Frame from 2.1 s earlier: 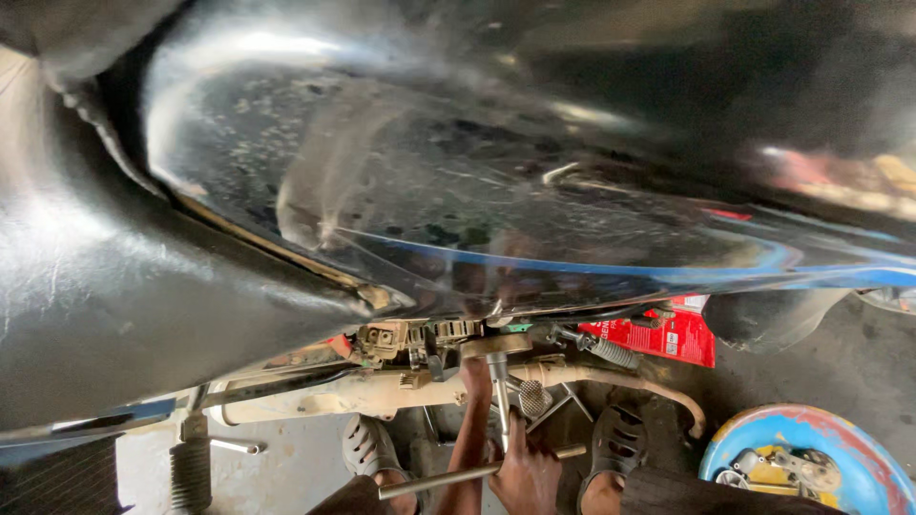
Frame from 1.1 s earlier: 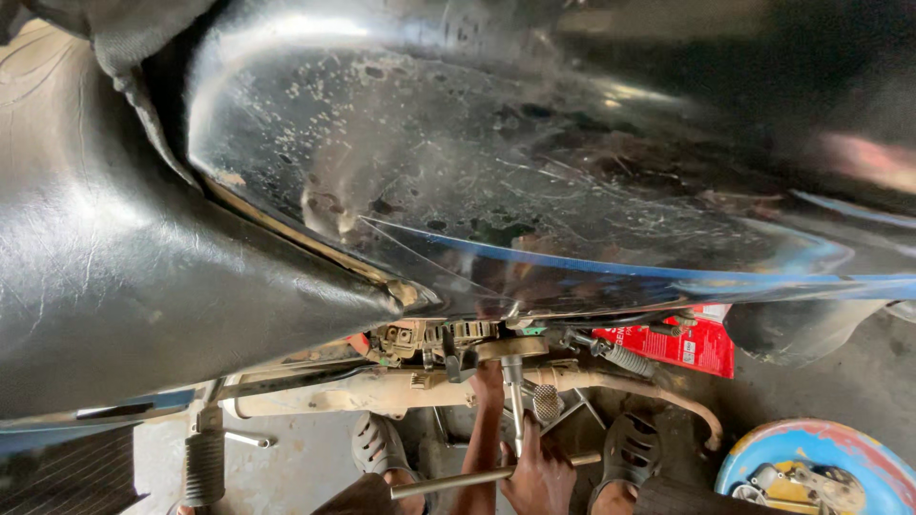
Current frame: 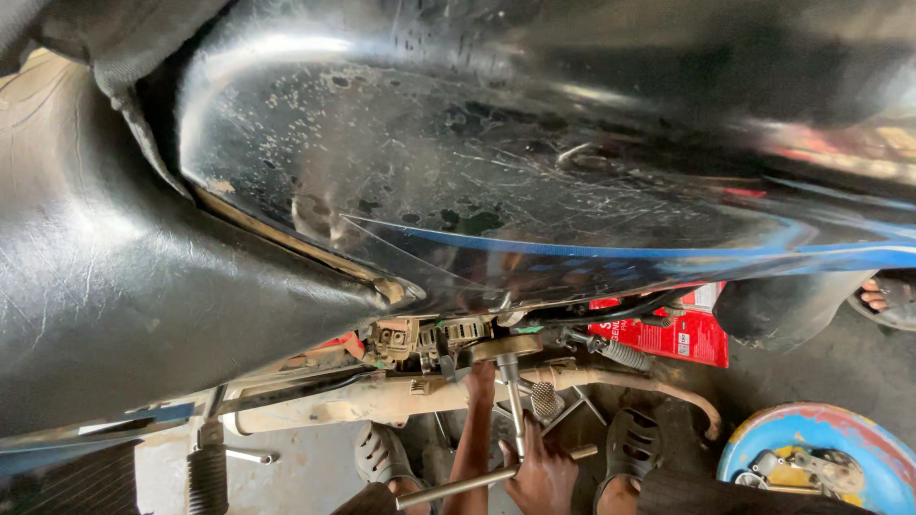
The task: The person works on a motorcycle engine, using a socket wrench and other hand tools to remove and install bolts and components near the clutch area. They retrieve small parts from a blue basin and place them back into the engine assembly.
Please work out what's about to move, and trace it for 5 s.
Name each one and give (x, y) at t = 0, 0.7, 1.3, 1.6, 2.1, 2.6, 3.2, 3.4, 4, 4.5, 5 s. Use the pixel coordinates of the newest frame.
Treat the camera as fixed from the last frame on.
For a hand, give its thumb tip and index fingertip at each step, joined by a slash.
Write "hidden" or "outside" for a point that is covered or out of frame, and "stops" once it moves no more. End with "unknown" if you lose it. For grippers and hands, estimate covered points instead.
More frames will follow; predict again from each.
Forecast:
socket wrench with sliding bar handle: (520, 462) (522, 458) (525, 450) (526, 451) (534, 446) (546, 450) (560, 444) (559, 443) (562, 440) stops
left hand: (497, 346)/(494, 345) (494, 341)/(495, 343) (491, 335)/(489, 340) (492, 336)/(490, 345) (510, 425)/(520, 426) (540, 425)/(522, 445) (548, 435)/(523, 454) (546, 434)/(552, 421) (543, 422)/(529, 418) (545, 421)/(532, 426) (545, 423)/(535, 418)
right hand: (504, 441)/(529, 410) (496, 439)/(513, 411) (491, 435)/(499, 407) (493, 437)/(501, 405) (509, 437)/(515, 402) (561, 476)/(585, 452) (571, 457)/(615, 439) (572, 456)/(617, 440) (569, 456)/(614, 438) stops

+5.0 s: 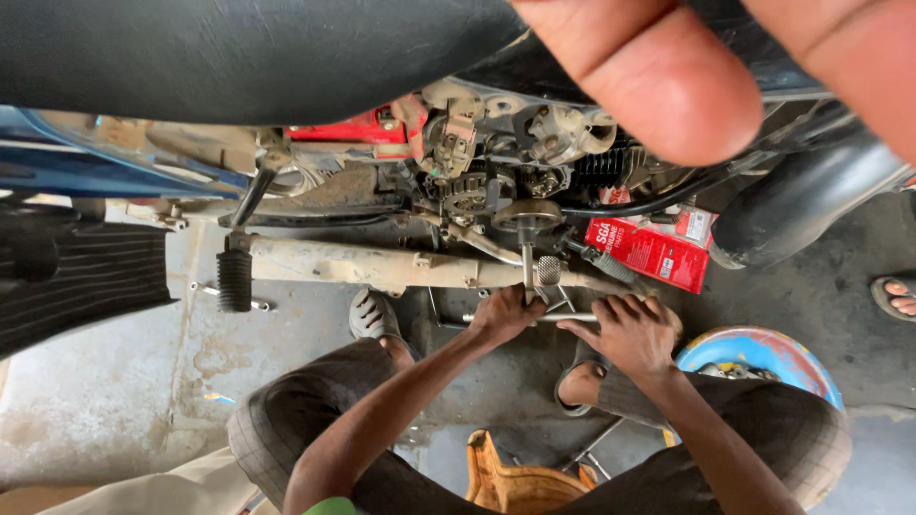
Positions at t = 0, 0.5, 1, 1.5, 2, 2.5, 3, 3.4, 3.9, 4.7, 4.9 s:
socket wrench with sliding bar handle: (558, 318) (555, 317) (554, 319) (559, 318) (558, 321) (570, 321) (567, 317) (568, 315) (572, 326) (573, 340) (570, 341)
left hand: (537, 307)/(527, 304) (533, 304)/(516, 310) (530, 300)/(514, 310) (528, 303)/(516, 313) (524, 303)/(511, 311) (523, 301)/(512, 310) (531, 302)/(521, 297) (524, 277)/(532, 283) (511, 281)/(524, 288) (507, 292)/(520, 300) (507, 294)/(519, 302)
right hand: (562, 324)/(604, 310) (560, 325)/(602, 315) (569, 326)/(612, 319) (576, 327)/(617, 315) (592, 330)/(634, 322) (634, 337)/(669, 321) (647, 332)/(675, 314) (650, 329)/(666, 296) (659, 345)/(685, 320) (636, 351)/(680, 329) (633, 351)/(680, 338)

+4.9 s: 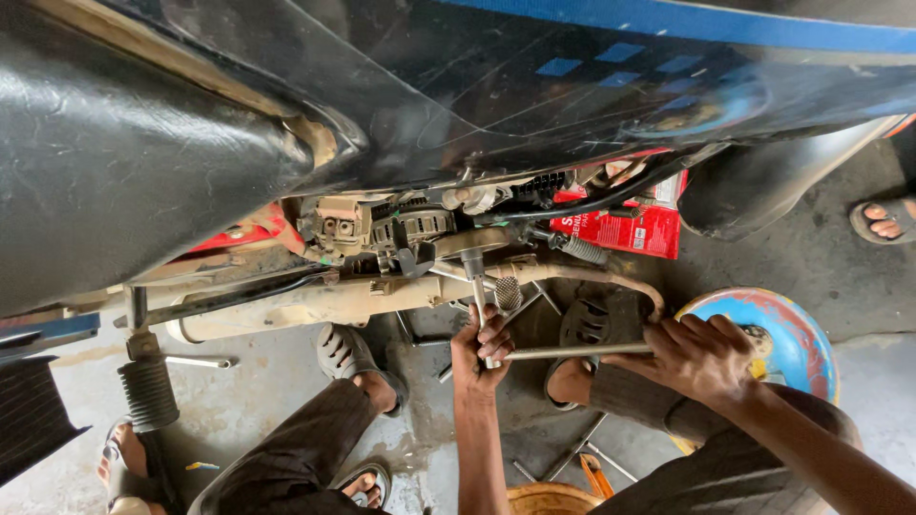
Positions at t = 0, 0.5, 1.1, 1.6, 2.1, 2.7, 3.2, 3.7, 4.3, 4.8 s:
right hand: (611, 356)/(658, 336) (608, 350)/(660, 338) (618, 358)/(649, 332) (624, 368)/(645, 355) (632, 362)/(640, 349) (630, 350)/(635, 337) (616, 351)/(623, 336) (605, 356)/(623, 350) (614, 354)/(622, 342) (609, 352)/(623, 342)

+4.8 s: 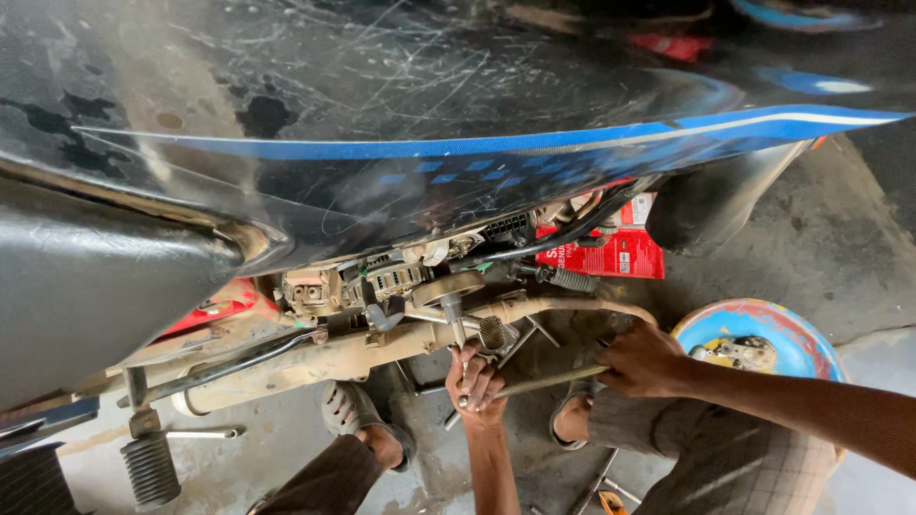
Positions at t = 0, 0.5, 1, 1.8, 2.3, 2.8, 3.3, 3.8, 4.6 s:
socket wrench with sliding bar handle: (522, 386) (520, 378) (520, 360) (535, 414) (498, 450) (476, 474) (472, 465) stops
left hand: (453, 350)/(463, 358) (452, 344)/(465, 349) (462, 312)/(483, 328) (493, 362)/(497, 382) (467, 422)/(464, 430) (443, 427)/(435, 423) (453, 389)/(451, 384) (378, 444)/(373, 436) (389, 429)/(382, 417)
right hand: (605, 380)/(619, 368) (599, 374)/(608, 359) (580, 365)/(618, 342) (607, 418)/(629, 399) (543, 436)/(543, 426) (525, 484)/(520, 477) (507, 455)/(504, 452) (471, 334)/(476, 323) (454, 294)/(440, 279)

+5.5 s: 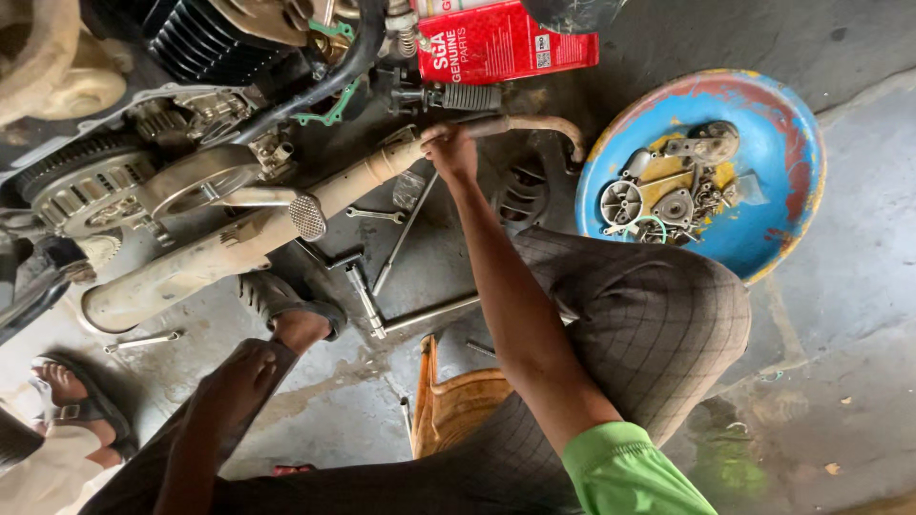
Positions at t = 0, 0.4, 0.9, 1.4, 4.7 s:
dusty exhaust pipe with muffler: (272, 229) (270, 231) (278, 245) (291, 258) (336, 231)
left hand: (275, 364)/(272, 354) (296, 393)/(292, 377) (280, 386)/(275, 369) (286, 376)/(280, 360) unknown
right hand: (430, 138)/(419, 132) (369, 199)/(339, 156) (397, 208)/(379, 188) (405, 220)/(391, 202) unknown

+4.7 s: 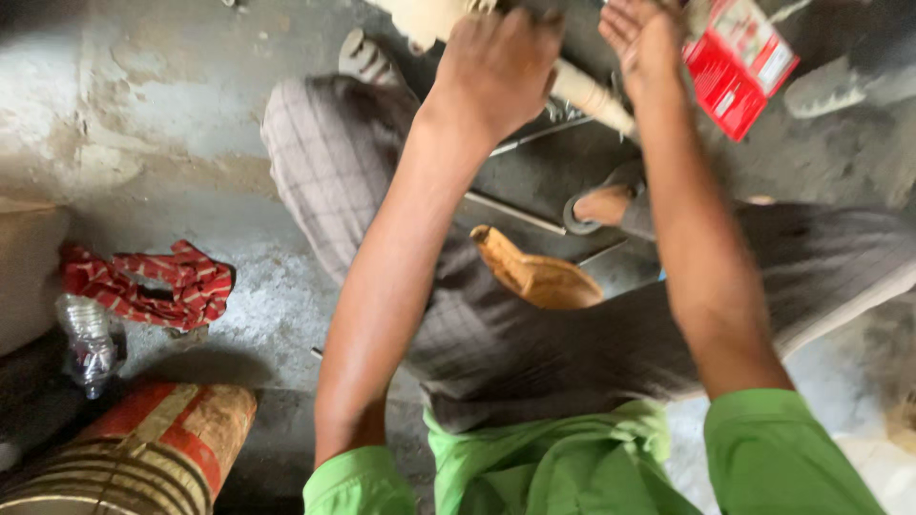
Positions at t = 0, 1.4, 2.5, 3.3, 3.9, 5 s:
socket wrench with sliding bar handle: (508, 212) (508, 212) (508, 212) (508, 212) (485, 190) hidden
dusty exhaust pipe with muffler: (570, 86) (570, 86) (508, 7) outside outside outside

